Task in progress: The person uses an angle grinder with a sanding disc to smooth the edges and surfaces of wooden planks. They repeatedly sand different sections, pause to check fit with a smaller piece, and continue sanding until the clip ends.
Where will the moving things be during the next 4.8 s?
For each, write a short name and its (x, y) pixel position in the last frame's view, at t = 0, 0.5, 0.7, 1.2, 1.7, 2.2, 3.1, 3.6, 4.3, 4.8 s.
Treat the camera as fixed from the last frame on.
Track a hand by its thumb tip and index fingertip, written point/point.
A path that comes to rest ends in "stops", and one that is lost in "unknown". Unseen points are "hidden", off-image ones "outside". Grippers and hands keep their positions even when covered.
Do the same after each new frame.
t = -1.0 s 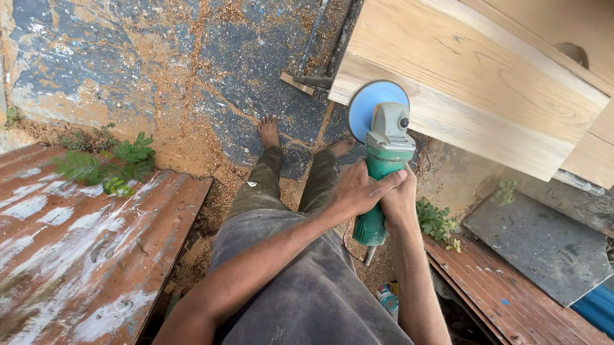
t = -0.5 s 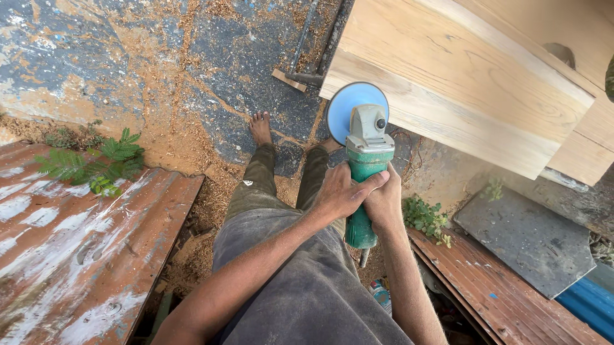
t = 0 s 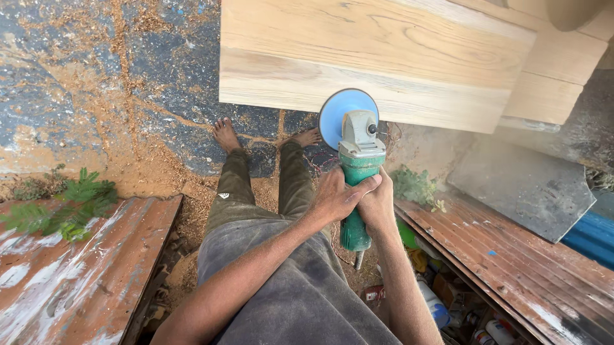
green angle grinder with blue sanding disc: (360, 167) (460, 175) (483, 173) (520, 182) (485, 166) (457, 161) (227, 160) (251, 155) (508, 153) (575, 174)
left hand: (379, 183)/(357, 185) (480, 191)/(443, 189) (502, 190)/(460, 185) (539, 195)/(493, 188) (511, 179)/(471, 169) (474, 180)/(450, 170) (249, 168)/(244, 173) (270, 161)/(264, 169) (527, 172)/(481, 171) (512, 206)/(520, 181)
right hand: (346, 181)/(356, 166) (450, 183)/(455, 170) (476, 180)/(480, 169) (503, 184)/(504, 179) (481, 171)/(488, 158) (448, 170)/(454, 156) (222, 179)/(240, 153) (243, 175)/(260, 152) (495, 161)/(492, 158) (570, 174)/(557, 167)

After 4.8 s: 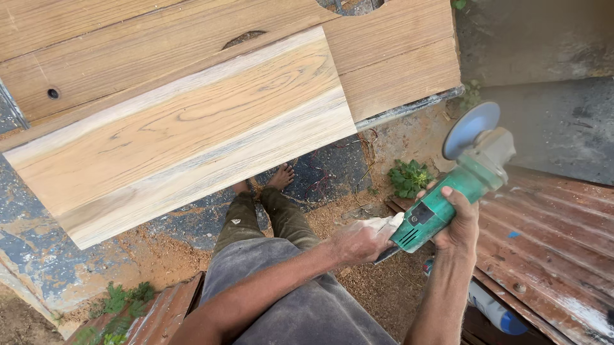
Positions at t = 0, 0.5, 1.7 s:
green angle grinder with blue sanding disc: (460, 184) (447, 176) (373, 34)
left hand: (398, 246)/(402, 212) (398, 262)/(390, 225) (229, 90)/(216, 40)
right hand: (445, 190)/(447, 178) (418, 217)/(408, 166) (340, 56)/(376, 59)

